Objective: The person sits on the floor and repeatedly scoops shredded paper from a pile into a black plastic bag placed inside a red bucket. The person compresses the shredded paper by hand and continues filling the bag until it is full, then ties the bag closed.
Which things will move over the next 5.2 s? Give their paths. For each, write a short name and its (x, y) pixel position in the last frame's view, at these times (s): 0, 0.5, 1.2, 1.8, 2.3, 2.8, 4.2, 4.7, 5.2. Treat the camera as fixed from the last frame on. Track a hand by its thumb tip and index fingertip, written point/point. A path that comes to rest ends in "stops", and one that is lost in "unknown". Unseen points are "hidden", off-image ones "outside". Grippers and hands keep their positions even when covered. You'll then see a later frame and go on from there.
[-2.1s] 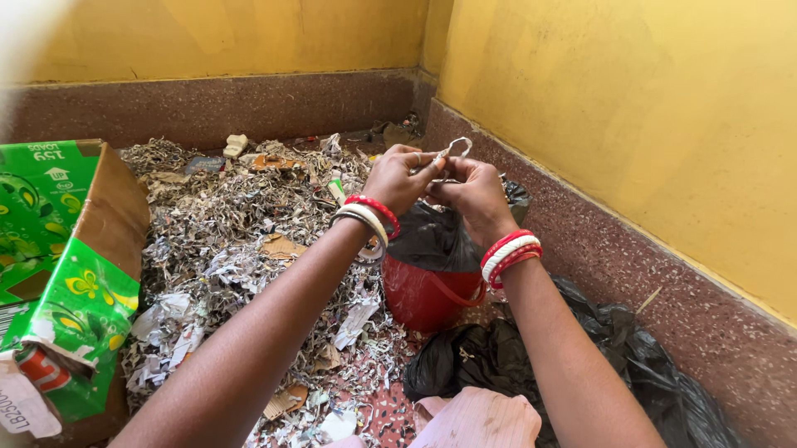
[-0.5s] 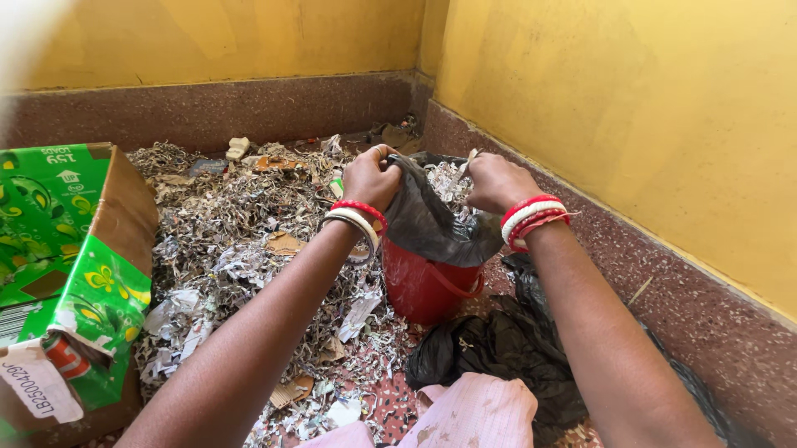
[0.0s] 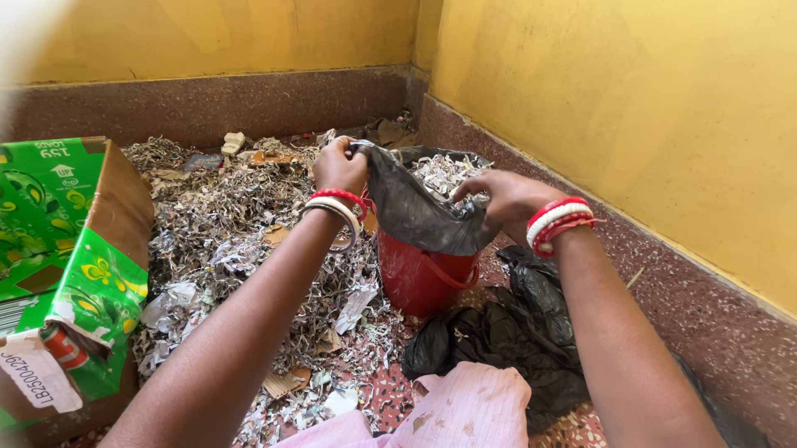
black plastic bag filled with shredded paper: (431, 205) (451, 209) (447, 204) (455, 202) (444, 207) (430, 213) (442, 218) (438, 206) (451, 205)
left hand: (363, 151)/(363, 153) (429, 174)/(426, 168) (397, 185)/(400, 181) (419, 177)/(424, 170) (423, 189)/(421, 169) (407, 190)/(396, 190) (430, 192)/(441, 189) (430, 209)/(431, 195) (409, 199)/(413, 187)
right hand: (490, 232)/(458, 198) (466, 177)/(466, 169) (496, 208)/(494, 202) (509, 177)/(506, 170) (448, 197)/(446, 200) (446, 220)/(436, 231) (449, 231)/(435, 230) (450, 199)/(442, 185) (509, 191)/(505, 191)

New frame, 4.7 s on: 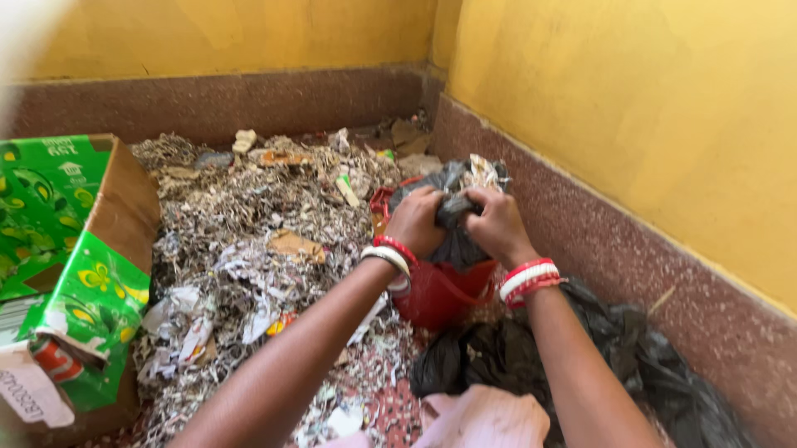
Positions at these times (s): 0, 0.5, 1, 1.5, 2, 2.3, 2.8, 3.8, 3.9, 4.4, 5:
black plastic bag filled with shredded paper: (453, 218) (468, 216) (462, 219) (452, 220) (459, 214) (449, 218) (474, 203) (453, 154) (425, 158) (259, 205) (229, 292)
left hand: (445, 220)/(446, 205) (423, 208)/(427, 195) (430, 223)/(444, 172) (432, 210)/(440, 196) (447, 230)/(449, 192) (439, 266)/(404, 220) (440, 264)/(404, 220) (406, 234)/(346, 166) (380, 237)/(318, 166) (225, 277)/(161, 200) (245, 343)/(170, 282)
right hand: (467, 210)/(458, 195) (529, 203)/(525, 202) (498, 198)/(485, 186) (460, 235)/(450, 181) (457, 220)/(463, 201) (482, 197)/(486, 199) (538, 177)/(545, 170) (575, 123)/(560, 110) (542, 123)/(530, 112) (366, 158)/(354, 150) (311, 237)/(303, 235)

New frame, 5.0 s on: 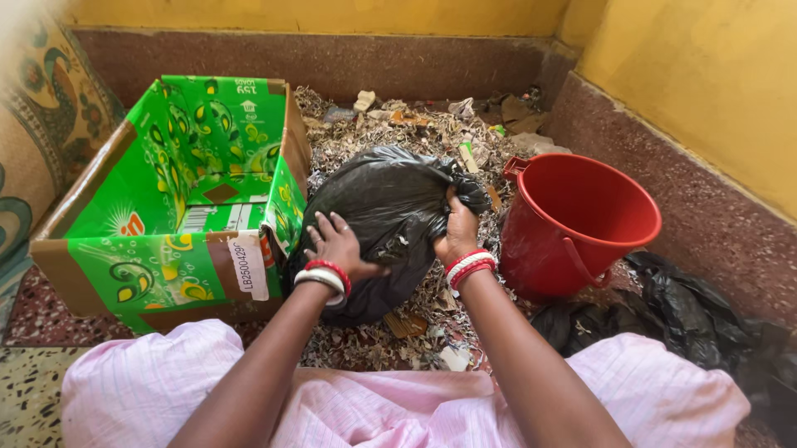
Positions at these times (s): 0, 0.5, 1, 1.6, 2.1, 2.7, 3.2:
left hand: (388, 273)/(330, 210) (393, 245)/(387, 167) (376, 239)/(377, 184) (413, 247)/(392, 162) (421, 214)/(418, 158) (378, 182)/(388, 170) (402, 200)/(401, 186)
right hand: (452, 187)/(443, 184) (442, 192)/(428, 187) (427, 213)/(423, 207) (450, 179)/(455, 171) (438, 193)/(437, 173) (463, 189)/(475, 189) (490, 174)/(489, 177)

